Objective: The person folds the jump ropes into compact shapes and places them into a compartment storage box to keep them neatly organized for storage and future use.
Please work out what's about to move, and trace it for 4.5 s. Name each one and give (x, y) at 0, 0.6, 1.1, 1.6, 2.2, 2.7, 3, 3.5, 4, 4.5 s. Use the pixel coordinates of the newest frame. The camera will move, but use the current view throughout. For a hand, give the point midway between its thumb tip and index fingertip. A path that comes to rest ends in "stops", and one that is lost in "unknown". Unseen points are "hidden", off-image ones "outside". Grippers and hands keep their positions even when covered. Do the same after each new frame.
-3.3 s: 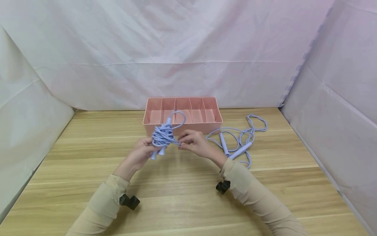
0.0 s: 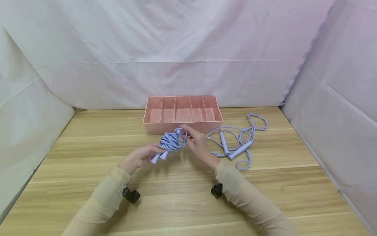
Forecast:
light blue jump rope: (170, 141) (171, 137) (171, 134) (168, 131) (171, 123) (175, 115) (178, 110) (181, 105) stops
left hand: (166, 151) (168, 146) (170, 143) (168, 140) (171, 131) (176, 122) (178, 120) (181, 114) (184, 116) (181, 117)
right hand: (182, 130) (183, 127) (178, 130) (170, 139) (170, 136) (176, 125) (182, 119) (188, 113) stops

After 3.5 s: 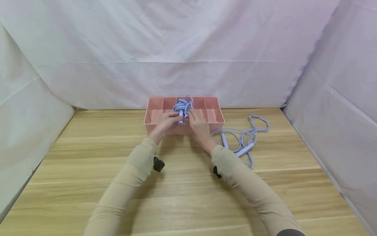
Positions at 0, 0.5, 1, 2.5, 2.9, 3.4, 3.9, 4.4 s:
left hand: (182, 115) (186, 117) (182, 118) (173, 113) (171, 116) (175, 120) (182, 127) unknown
right hand: (189, 114) (191, 113) (189, 111) (185, 112) (190, 117) (196, 123) (201, 129) unknown

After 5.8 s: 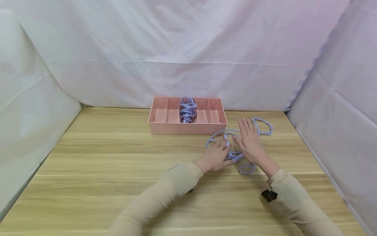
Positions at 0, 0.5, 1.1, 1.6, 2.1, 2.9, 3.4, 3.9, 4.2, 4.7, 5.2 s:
light blue jump rope: (236, 158) (238, 157) (228, 143) (228, 143) (227, 143) (224, 153) (222, 153) (225, 154) (226, 152) (223, 148) (221, 144)
left hand: (234, 153) (242, 156) (240, 160) (238, 157) (235, 155) (213, 155) (208, 154) (219, 155) (218, 153) (219, 150) (218, 147)

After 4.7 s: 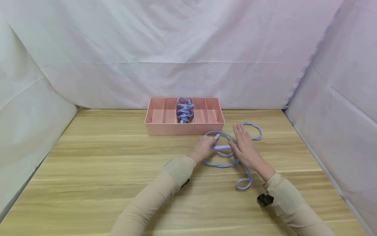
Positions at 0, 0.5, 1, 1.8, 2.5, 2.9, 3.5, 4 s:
light blue jump rope: (220, 147) (219, 144) (212, 144) (203, 146) (199, 150) (199, 145) (194, 139) hidden
left hand: (216, 150) (216, 147) (213, 145) (202, 147) (197, 152) (196, 156) (191, 151) unknown
right hand: (233, 134) (230, 133) (217, 137) (211, 141) (209, 139) (208, 135) (212, 128) unknown

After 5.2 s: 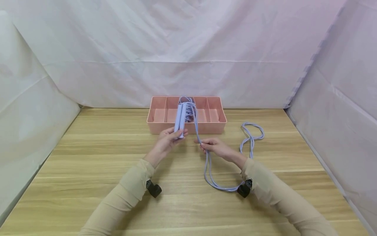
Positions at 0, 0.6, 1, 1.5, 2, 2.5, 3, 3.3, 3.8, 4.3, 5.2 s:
light blue jump rope: (180, 120) (188, 125) (189, 127) (199, 155) (186, 144) (190, 132) (191, 134) (190, 136) (190, 134) (183, 128) (189, 131)
left hand: (183, 130) (187, 135) (188, 138) (192, 161) (188, 151) (189, 147) (187, 147) (188, 146) (187, 143) (181, 137) (185, 141)
right hand: (199, 146) (193, 150) (191, 148) (197, 151) (188, 140) (186, 141) (186, 146) (187, 148) (189, 149) (204, 148) (211, 146)

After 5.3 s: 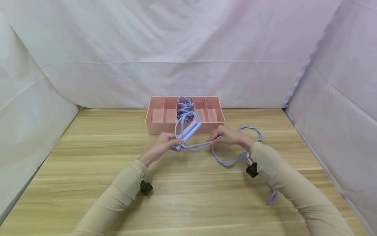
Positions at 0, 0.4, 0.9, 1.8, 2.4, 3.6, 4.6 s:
light blue jump rope: (188, 133) (196, 147) (196, 158) (185, 130) (182, 127) (195, 148) (188, 144)
left hand: (184, 142) (189, 156) (188, 164) (183, 138) (179, 135) (186, 157) (187, 150)
right hand: (210, 144) (208, 141) (195, 139) (187, 136) (196, 141) (204, 144) (194, 135)

